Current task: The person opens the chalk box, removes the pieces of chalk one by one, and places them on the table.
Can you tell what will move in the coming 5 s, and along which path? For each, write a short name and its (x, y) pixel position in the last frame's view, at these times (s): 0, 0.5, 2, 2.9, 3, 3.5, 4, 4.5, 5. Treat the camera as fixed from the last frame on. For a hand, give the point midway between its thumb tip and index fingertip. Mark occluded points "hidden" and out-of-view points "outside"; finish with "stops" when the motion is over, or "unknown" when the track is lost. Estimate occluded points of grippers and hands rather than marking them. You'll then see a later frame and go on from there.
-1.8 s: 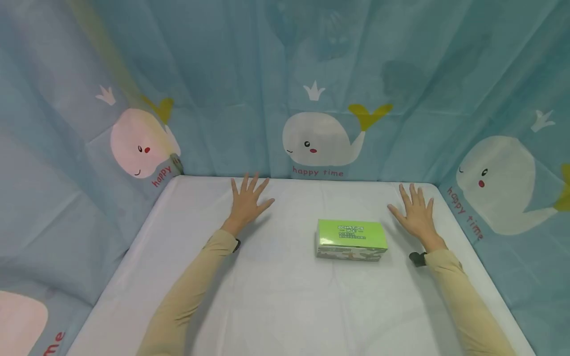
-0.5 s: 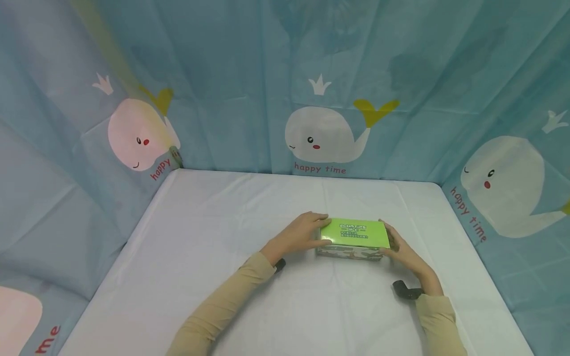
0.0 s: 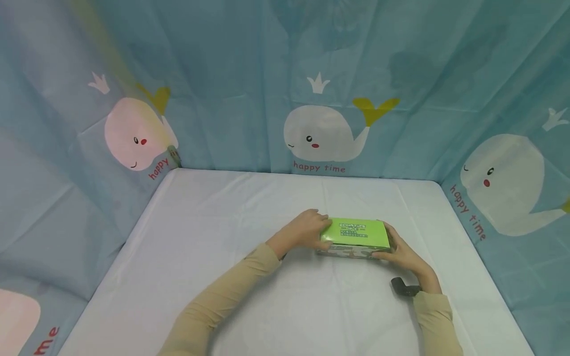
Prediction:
left hand: (327, 235) (324, 236) (325, 226) (322, 201) (323, 195) (322, 189) (315, 195) (316, 195) (311, 191)

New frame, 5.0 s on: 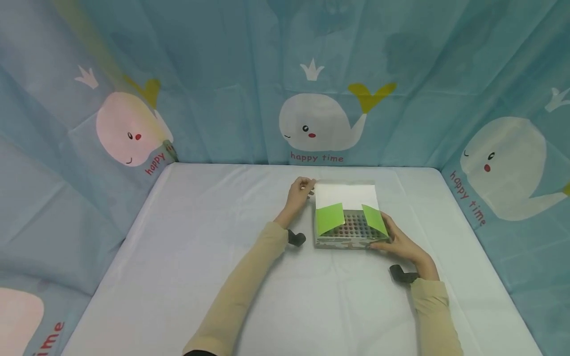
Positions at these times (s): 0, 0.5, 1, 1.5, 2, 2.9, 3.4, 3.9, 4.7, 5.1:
left hand: (308, 182) (311, 193) (339, 216) (334, 216) (318, 208) (295, 216) (305, 223) (312, 224) (325, 216) (331, 216)
right hand: (371, 231) (379, 224) (363, 216) (379, 208) (392, 207) (399, 214) (386, 220) (379, 220) (351, 222) (350, 223)

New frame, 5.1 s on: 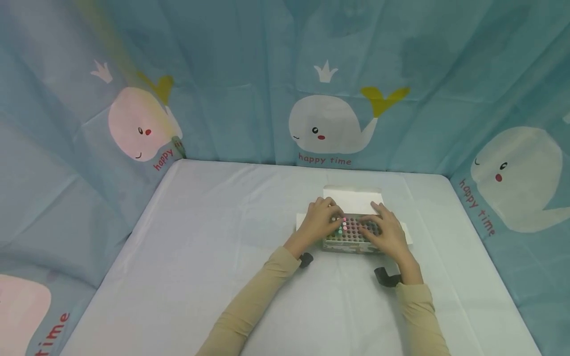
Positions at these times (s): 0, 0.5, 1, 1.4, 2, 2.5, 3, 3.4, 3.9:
bright pink chalk stick: (344, 220) (345, 219) (346, 216) (343, 211) (312, 211) (293, 223) (289, 235) stops
left hand: (339, 220) (341, 219) (342, 212) (337, 203) (306, 200) (287, 209) (283, 222) stops

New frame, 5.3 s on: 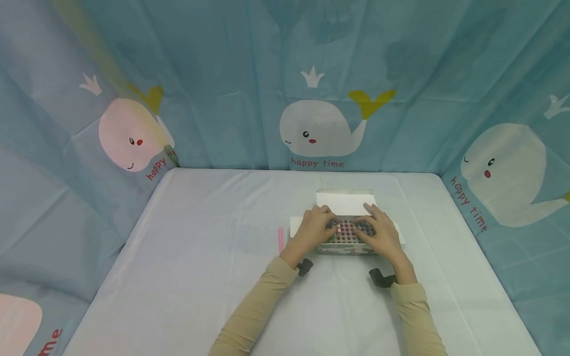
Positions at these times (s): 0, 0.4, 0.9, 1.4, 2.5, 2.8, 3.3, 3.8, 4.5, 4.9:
white chalk stick: hidden (336, 221) (340, 221) (338, 219) (311, 219) (297, 221) (282, 228) (275, 238) stops
left hand: (333, 226) (334, 226) (335, 223) (335, 217) (302, 209) (289, 209) (277, 216) (269, 226) (267, 229) (271, 224)

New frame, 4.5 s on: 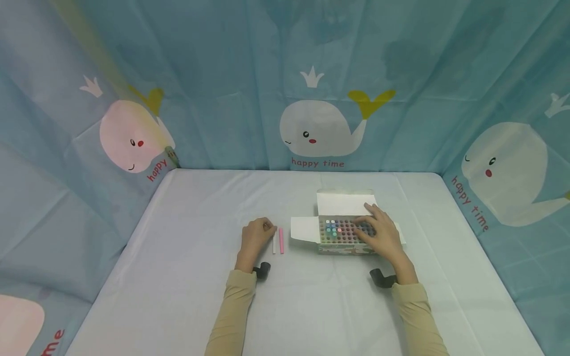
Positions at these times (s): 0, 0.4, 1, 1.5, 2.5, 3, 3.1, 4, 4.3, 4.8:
pale salmon chalk stick: (339, 229) (339, 229) (339, 229) (339, 229) (340, 230) (340, 224) (340, 222) (307, 223) (294, 227) (278, 232)
left hand: (267, 229) (271, 225) (301, 217) (326, 227) (336, 231) (337, 222) (337, 220) (303, 212) (291, 214) (275, 218)

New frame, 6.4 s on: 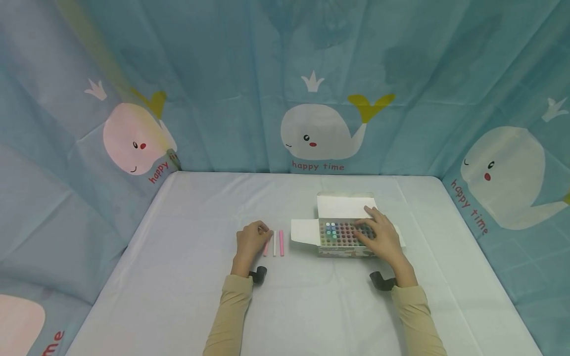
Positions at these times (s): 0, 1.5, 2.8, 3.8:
left hand: (263, 232) (316, 222) (328, 222) (323, 211)

